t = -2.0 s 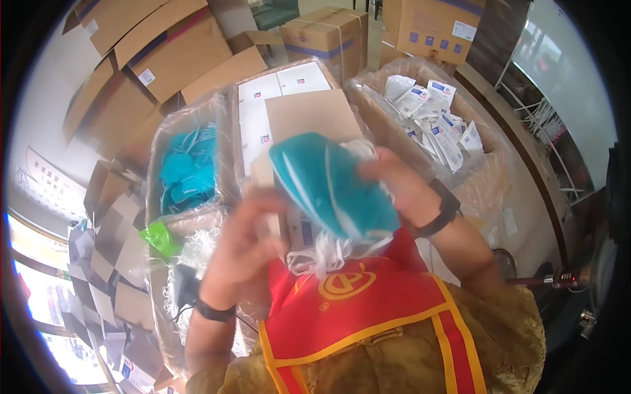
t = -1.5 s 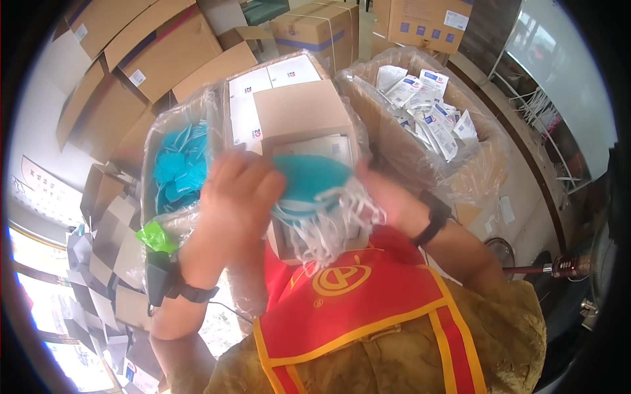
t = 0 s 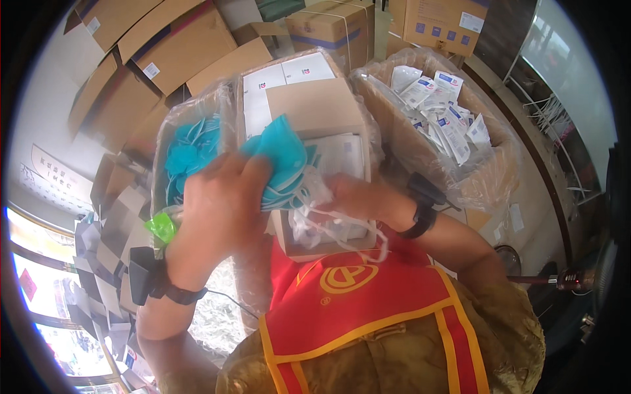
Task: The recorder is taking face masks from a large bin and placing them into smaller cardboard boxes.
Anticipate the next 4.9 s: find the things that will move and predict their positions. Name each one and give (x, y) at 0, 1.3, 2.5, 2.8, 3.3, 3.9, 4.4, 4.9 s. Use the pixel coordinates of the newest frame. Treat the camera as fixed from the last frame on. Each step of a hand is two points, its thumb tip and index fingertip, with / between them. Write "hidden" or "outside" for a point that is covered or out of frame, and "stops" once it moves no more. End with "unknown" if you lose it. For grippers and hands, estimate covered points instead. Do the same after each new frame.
stack of teal face masks: (276, 163) (280, 150) (217, 224) (179, 163) (194, 173) stops
bundle of white ear loops: (314, 212) (337, 192) (440, 184) (377, 201) (299, 200) (171, 256) hidden hidden
white printed mask packets: (330, 232) (330, 232) (330, 232) (330, 232) (330, 232) (330, 232) (325, 222) (320, 219)
left hand: (259, 195)/(252, 177) (256, 185)/(250, 172) (215, 234)/(207, 212) (177, 170)/(172, 168) (306, 213)/(286, 177) (177, 257)/(152, 246) (265, 226)/(255, 214) (293, 203)/(289, 199)
right hand: (310, 220)/(301, 202) (342, 162)/(307, 162) (435, 172)/(431, 166) (372, 191)/(368, 190) (307, 191)/(288, 208) (313, 199)/(311, 192) (315, 216)/(315, 206) (309, 208)/(311, 202)

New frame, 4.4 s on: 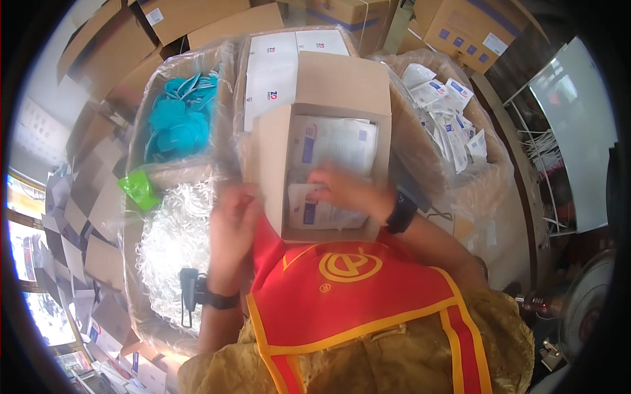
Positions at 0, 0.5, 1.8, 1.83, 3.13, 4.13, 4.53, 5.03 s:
white printed mask packets: (327, 207) (334, 205) (334, 218) (335, 218) (347, 231) (470, 109) (445, 129) (445, 129)
teal folded face masks: hidden hidden hidden hidden hidden (299, 149) (322, 147) (330, 171)
left hand: (262, 203)/(251, 188) (301, 182)/(298, 177) (318, 192)/(316, 198) (317, 191)/(315, 198) (316, 244)/(327, 209) (280, 167)/(269, 157) (309, 164)/(297, 159) (284, 165)/(287, 163)
right hand: (313, 198)/(314, 188) (317, 190)/(320, 183) (333, 197)/(339, 191) (333, 197)/(339, 192) (356, 205)/(355, 199) (488, 132)/(483, 131) (406, 138)/(401, 127) (373, 183)/(374, 172)

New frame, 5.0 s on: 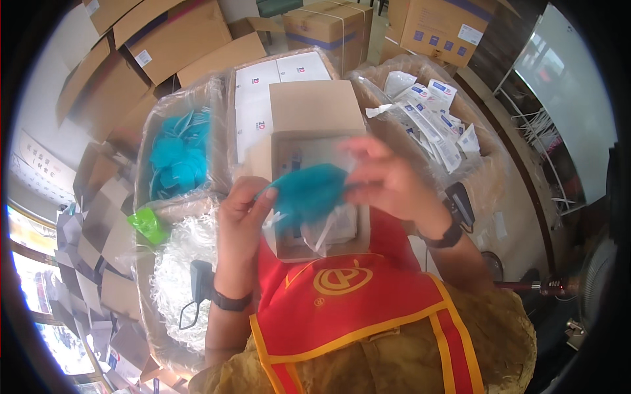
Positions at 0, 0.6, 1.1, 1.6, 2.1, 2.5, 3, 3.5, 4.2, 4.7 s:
teal folded face masks: (308, 193) (216, 249) (251, 261) (255, 260) (257, 262) (258, 263) (259, 262) (261, 262) (289, 252) (296, 260)
white printed mask packets: hidden (323, 161) (316, 173) (319, 193) (322, 226) (323, 227) (322, 225) (322, 236) (320, 217) (343, 227)
left hand: (268, 192)/(271, 190) (157, 195)/(175, 220) (219, 201)/(228, 229) (223, 199)/(233, 226) unknown
right hand: (347, 200)/(347, 189) (299, 201)/(294, 189) (319, 180)/(310, 156) (312, 182)/(307, 162) (309, 212)/(308, 207) (306, 215)/(301, 211) (302, 212)/(301, 209) (305, 218)/(305, 213) (308, 197)/(307, 187) (311, 215)/(312, 207)

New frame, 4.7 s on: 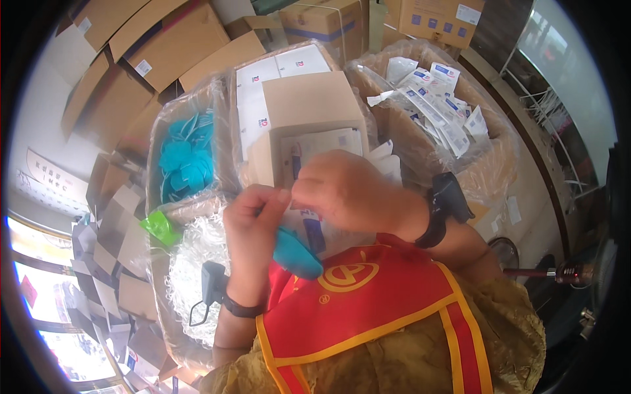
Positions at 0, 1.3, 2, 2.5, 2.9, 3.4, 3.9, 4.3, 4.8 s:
teal folded face masks: (295, 253) (275, 279) (279, 275) (277, 269) (251, 246) (291, 241) (267, 254) (254, 243) (241, 244)
white printed mask packets: (335, 217) (342, 225) (314, 224) (344, 213) (460, 127) (432, 104) stops
teal folded face masks: hidden hidden hidden (290, 212) (266, 167) (304, 161) (304, 188) (300, 160) hidden
left hand: (284, 195)/(283, 197) (298, 235)/(301, 212) (302, 223)/(298, 203) (290, 224)/(282, 206) (252, 188)/(243, 179) (289, 183)/(280, 178) (268, 195)/(264, 192) (207, 177)/(223, 170) (179, 192)/(197, 217)
right hand: (305, 207)/(305, 199) (327, 201)/(325, 194) (331, 205)/(332, 189) (391, 202)/(401, 196) (483, 139)/(479, 133) (398, 143)/(392, 134) (342, 198)/(341, 185) (335, 176)/(343, 166) (297, 209)/(292, 195)

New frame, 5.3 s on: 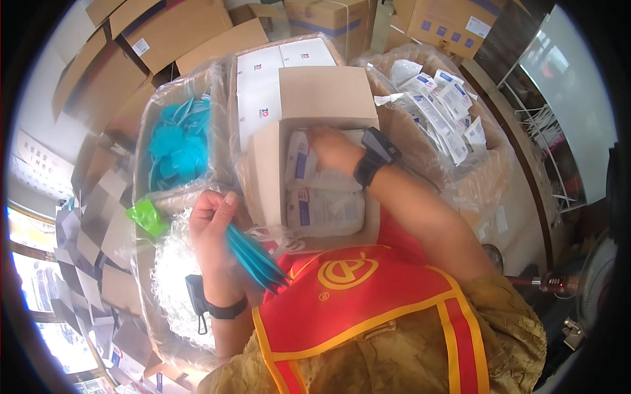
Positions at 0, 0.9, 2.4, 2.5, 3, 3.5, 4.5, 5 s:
teal folded face masks: (255, 256) (269, 260) (313, 250) (314, 250) (260, 219) (290, 268) (277, 254) (293, 230)
white printed mask packets: (320, 160) (323, 195) (378, 204) (388, 204) (373, 212) (371, 222) (408, 189) (478, 77)
teal folded face masks: hidden hidden hidden hidden (345, 206) (327, 197) (299, 183) (314, 160)
left hand: (227, 193)/(225, 207) (248, 195)/(244, 210) (300, 188)/(302, 196) (300, 187)/(301, 196) (245, 161)/(248, 172) (311, 229)/(318, 200) (280, 195)/(279, 180) (292, 178)/(283, 168)
right hand: (323, 164)/(313, 144) (317, 188)/(308, 166) (325, 209)/(332, 203) (331, 212)/(335, 208) (362, 270)/(362, 264) (350, 191)/(360, 186) (434, 176)/(437, 175) (481, 94)/(482, 92)

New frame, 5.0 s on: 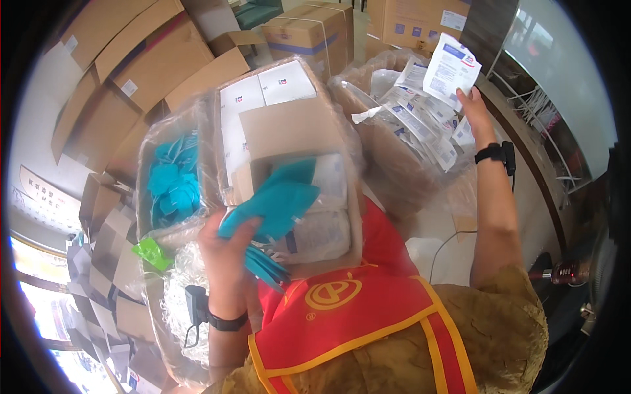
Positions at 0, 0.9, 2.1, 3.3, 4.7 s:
teal folded face masks: (264, 267) (264, 277) (237, 282) (278, 268) (252, 282)
white printed mask packets: (451, 72) (392, 84) stops
teal folded face masks: (276, 200) (267, 217) hidden hidden hidden
white printed mask packet: hidden hidden (280, 201) (305, 236) (409, 190)
left hand: (257, 220)/(249, 211) (255, 223)/(251, 211) (183, 231)/(200, 252) (262, 217)/(265, 223) (237, 220)/(238, 218)
right hand: (456, 90)/(458, 87) (304, 218)/(295, 205) (283, 208)/(274, 187) (284, 222)/(283, 216) (407, 143)/(407, 146)

